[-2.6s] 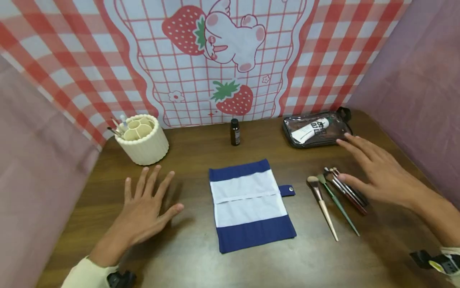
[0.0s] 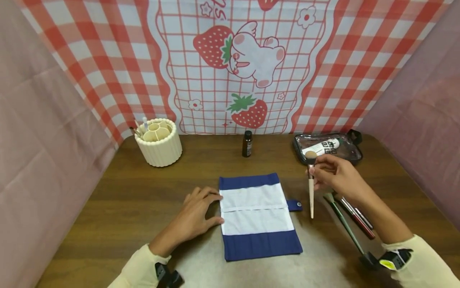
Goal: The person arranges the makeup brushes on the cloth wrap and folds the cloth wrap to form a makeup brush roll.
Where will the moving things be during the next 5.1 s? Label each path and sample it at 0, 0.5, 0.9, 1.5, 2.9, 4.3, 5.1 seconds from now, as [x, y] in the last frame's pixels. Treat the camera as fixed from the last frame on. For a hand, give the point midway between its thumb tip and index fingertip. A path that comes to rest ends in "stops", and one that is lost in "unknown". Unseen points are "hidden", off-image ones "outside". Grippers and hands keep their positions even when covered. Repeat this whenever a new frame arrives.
cream-handled makeup brush: [311, 184] [287, 168] [268, 164] [246, 169] [231, 195] [232, 212] [232, 212]
right hand: [310, 168] [288, 149] [269, 146] [248, 151] [229, 176] [234, 187] [311, 171]

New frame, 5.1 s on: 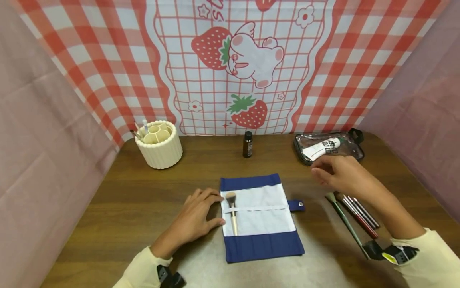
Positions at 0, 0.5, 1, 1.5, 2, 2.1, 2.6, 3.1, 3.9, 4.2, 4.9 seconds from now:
green makeup brush: [346, 222] [346, 222] [346, 224] [347, 225] [341, 214] [340, 213] [321, 202] [300, 188] [263, 177] [253, 176] [245, 186]
right hand: [311, 172] [336, 195] [332, 207] [331, 206] [329, 195] [327, 193] [314, 181] [295, 167] [262, 156] [253, 154] [243, 166]

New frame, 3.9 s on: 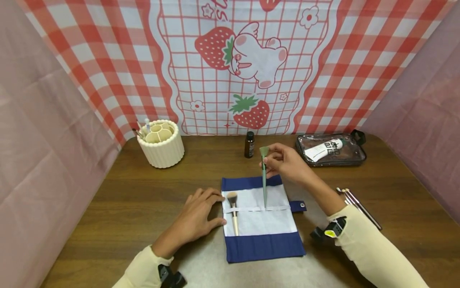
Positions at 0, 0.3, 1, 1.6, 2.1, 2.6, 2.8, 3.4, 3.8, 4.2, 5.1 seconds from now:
green makeup brush: [264, 178] [254, 177] [246, 187] [247, 207] [250, 212] stops
red-handled makeup brush: [361, 219] [361, 219] [361, 219] [361, 219] [361, 219] [361, 219] [361, 219] [361, 219] [361, 219] [358, 212] [342, 202]
right hand: [263, 157] [254, 155] [245, 166] [243, 189] [248, 197] [266, 183] [282, 177] [332, 177] [347, 193] [344, 202] [332, 187]

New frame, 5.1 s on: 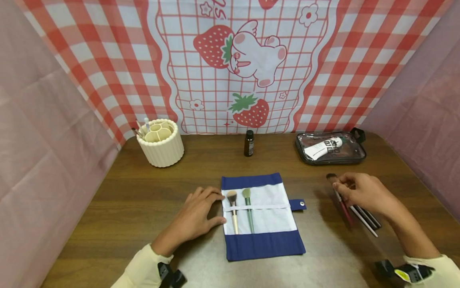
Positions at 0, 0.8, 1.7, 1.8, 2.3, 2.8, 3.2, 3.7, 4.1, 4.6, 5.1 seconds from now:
red-handled makeup brush: [341, 200] [302, 180] [265, 176] [263, 178] [258, 184] [259, 194] [259, 205] [260, 211] stops
right hand: [332, 185] [300, 166] [266, 162] [263, 164] [257, 171] [258, 177] [257, 187] [257, 198] [268, 186] [316, 173] [340, 189]

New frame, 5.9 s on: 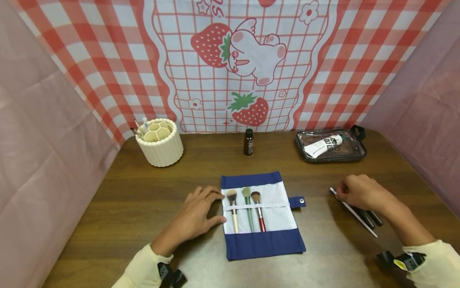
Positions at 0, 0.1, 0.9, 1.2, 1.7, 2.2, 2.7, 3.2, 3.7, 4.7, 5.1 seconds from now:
thin white makeup brush: [353, 212] [349, 207] [309, 179] [290, 174] [270, 177] [268, 191] [270, 206] [270, 212] stops
thin dark makeup brush: [363, 214] [363, 214] [363, 214] [363, 214] [363, 214] [363, 214] [363, 214] [363, 214] [363, 214] [330, 206] [311, 177]
right hand: [338, 194] [335, 191] [303, 161] [288, 156] [270, 157] [265, 171] [267, 188] [272, 190] [313, 182] [317, 190] [305, 161]

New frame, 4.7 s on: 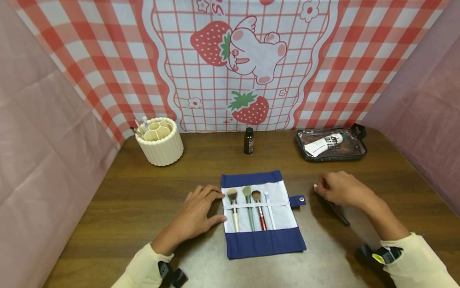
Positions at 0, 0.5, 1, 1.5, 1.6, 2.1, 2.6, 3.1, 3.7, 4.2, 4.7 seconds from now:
thin dark makeup brush: [331, 206] [312, 176] [287, 170] [272, 179] [272, 181] [272, 187] [273, 197] [276, 210] [277, 214] stops
right hand: [318, 188] [305, 160] [284, 155] [271, 164] [270, 165] [269, 171] [269, 180] [272, 191] [275, 199] [287, 176] [347, 175]

